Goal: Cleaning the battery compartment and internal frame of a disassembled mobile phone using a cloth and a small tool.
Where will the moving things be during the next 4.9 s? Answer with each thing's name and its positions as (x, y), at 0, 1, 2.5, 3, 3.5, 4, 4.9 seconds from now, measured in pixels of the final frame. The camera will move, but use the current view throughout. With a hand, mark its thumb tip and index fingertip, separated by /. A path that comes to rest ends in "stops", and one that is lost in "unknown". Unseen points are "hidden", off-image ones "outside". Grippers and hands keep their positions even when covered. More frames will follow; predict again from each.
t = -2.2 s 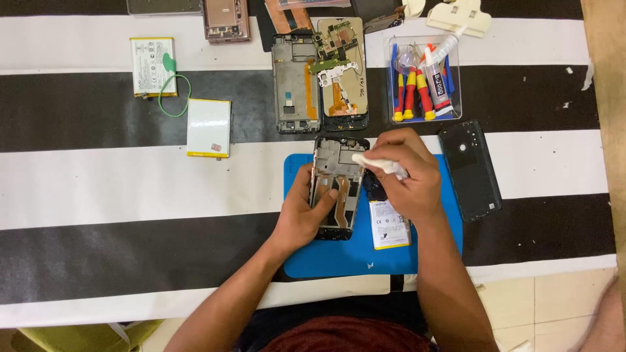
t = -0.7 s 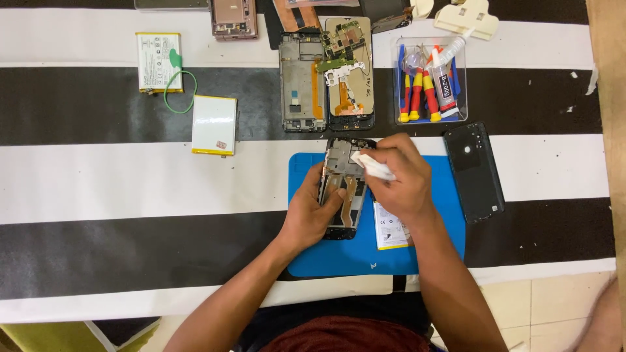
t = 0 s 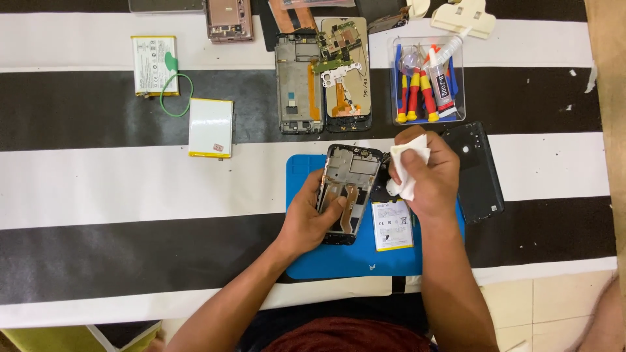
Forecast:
white cleaning cloth: (407, 164) (380, 164) (389, 162) (382, 168) (350, 167) (357, 168) (345, 167)
right hand: (402, 152)/(400, 151) (369, 159)/(371, 150) (388, 157)/(383, 151) (379, 166)/(377, 156) (360, 169)/(349, 173) (367, 171)/(346, 177) (359, 166)/(343, 168)

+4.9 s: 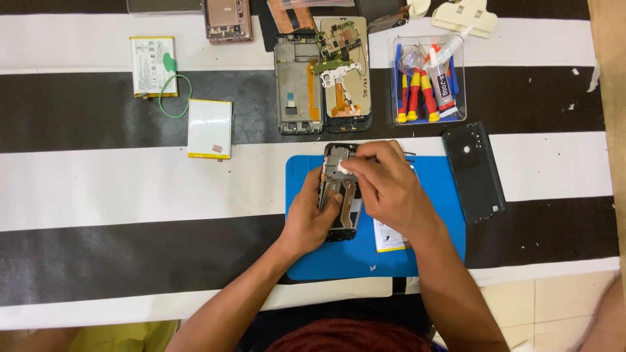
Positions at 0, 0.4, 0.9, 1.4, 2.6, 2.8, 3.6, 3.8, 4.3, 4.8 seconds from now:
disassembled phone frame with copper flex cables: (342, 193) (342, 192) (341, 194) (342, 196) (346, 195) (341, 195) (342, 194) (343, 192) (335, 192) (329, 190)
white cleaning cloth: (344, 167) (341, 170) (338, 163) (358, 164) (399, 162) (340, 173) (345, 178) (402, 165) (385, 164) (369, 183)
left hand: (332, 195)/(332, 166) (330, 195)/(332, 166) (335, 198)/(336, 169) (336, 200)/(337, 171) (333, 197)/(337, 171) (334, 198)/(336, 172) (333, 197)/(335, 170) (332, 194)/(333, 167) (327, 184)/(329, 161) (324, 178)/(324, 156)
right hand: (359, 167)/(343, 169) (351, 174)/(341, 173) (348, 166)/(338, 166) (362, 159)/(353, 156) (397, 155)/(389, 152) (349, 173)/(340, 171) (352, 176)/(347, 179) (410, 151)/(402, 144) (372, 154)/(369, 144) (363, 174)/(354, 166)

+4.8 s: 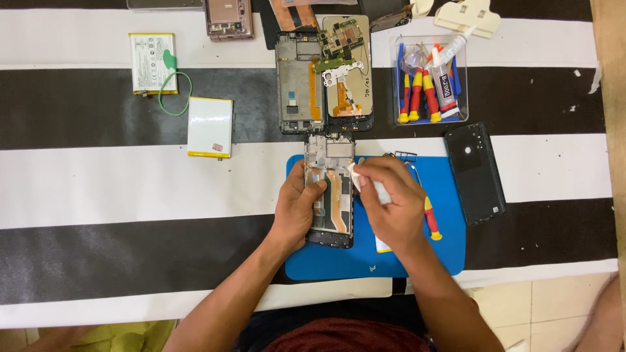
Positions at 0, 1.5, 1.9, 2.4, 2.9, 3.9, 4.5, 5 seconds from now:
white cleaning cloth: (369, 184) (354, 217) (358, 203) (366, 207) (362, 224) (359, 230) (356, 210) (363, 196)
left hand: (324, 178)/(324, 156) (314, 177)/(310, 153) (315, 175)/(310, 152) (320, 178)/(316, 154) (313, 177)/(309, 155) (314, 175)/(310, 152) (314, 178)/(310, 153) (319, 181)/(316, 155)
right hand: (364, 175)/(354, 168) (361, 217)/(350, 211) (361, 197)/(349, 193) (367, 200)/(354, 197) (362, 218)/(348, 214) (360, 222)/(347, 217) (361, 203)/(346, 199) (366, 184)/(350, 181)

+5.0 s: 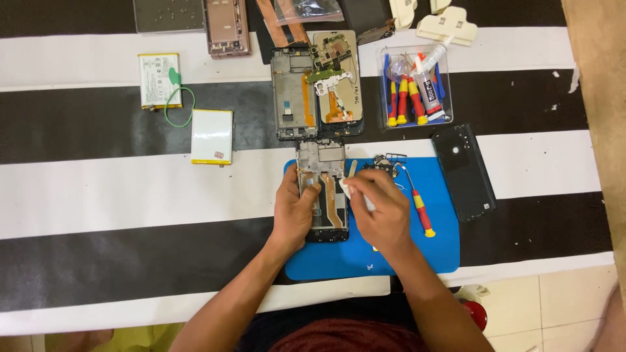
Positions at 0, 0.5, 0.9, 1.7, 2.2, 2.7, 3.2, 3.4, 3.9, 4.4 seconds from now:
white cleaning cloth: (356, 194) (357, 233) (355, 196) (353, 192) (354, 234) (372, 227) (377, 229) (386, 220) (375, 230) (378, 218)
left hand: (316, 183)/(312, 159) (316, 183)/(315, 165) (314, 183)/(312, 162) (312, 182)/(310, 162) (311, 182)/(312, 165) (313, 180)/(310, 156) (315, 186)/(306, 149) (322, 200)/(311, 149) (324, 209)/(301, 152) (329, 199)/(307, 153)
right hand: (358, 183)/(342, 180) (354, 228)/(345, 219) (354, 185)/(341, 181) (352, 180)/(341, 177) (350, 230)/(344, 220) (374, 210)/(364, 206) (361, 218)/(359, 202) (374, 210)/(370, 197) (344, 242)/(371, 190) (341, 225)/(377, 178)

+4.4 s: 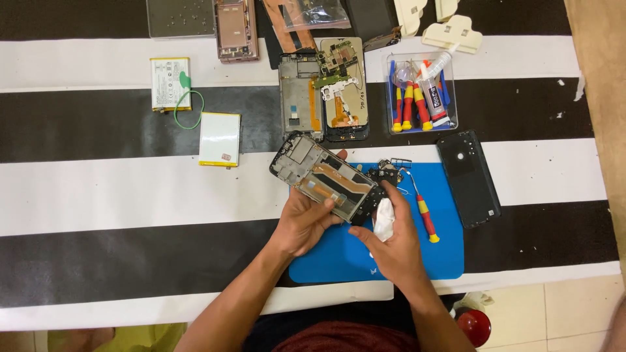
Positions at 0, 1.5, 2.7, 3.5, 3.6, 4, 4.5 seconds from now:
disassembled phone frame with copper flex cables: (327, 180) (329, 181) (375, 214) (344, 196) stops
white cleaning cloth: (383, 221) (383, 227) (448, 216) (412, 201) (401, 202) (398, 189) (395, 179)
left hand: (336, 201)/(315, 155) (333, 206)/(315, 156) (296, 195)/(344, 194) (327, 195)/(336, 173) (332, 194)/(337, 171) (335, 195)/(340, 169) (338, 197)/(342, 171)
right hand: (347, 228)/(384, 182) (361, 230)/(374, 181) (418, 245)/(411, 175) (400, 198)/(404, 173) (390, 202)/(398, 179) (391, 183)/(397, 167) (388, 170)/(390, 157)

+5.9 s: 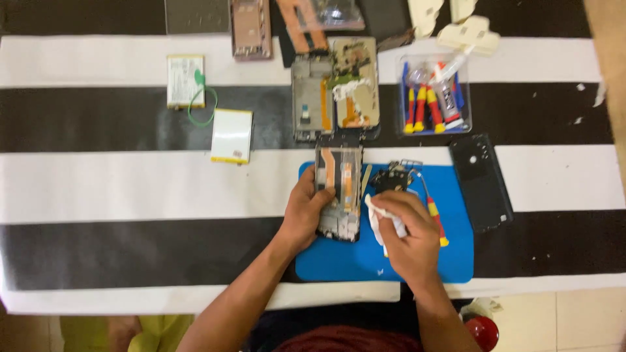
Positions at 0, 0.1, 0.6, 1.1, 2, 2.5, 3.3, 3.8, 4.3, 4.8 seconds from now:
disassembled phone frame with copper flex cables: (338, 188) (338, 189) (339, 189) (338, 190) (344, 191) (335, 186) (332, 185) (335, 184) (326, 183) (328, 181)
white cleaning cloth: (383, 219) (385, 218) (377, 209) (368, 198) (371, 202) (386, 216) (370, 225) (371, 224) (367, 240) (371, 239)
right hand: (383, 210)/(372, 202) (381, 209)/(372, 199) (373, 202)/(360, 195) (372, 195)/(358, 193) (377, 197)/(362, 201) (381, 203)/(376, 194) (371, 221)/(357, 212) (368, 220)/(360, 211) (354, 240)/(355, 220) (359, 240)/(360, 221)

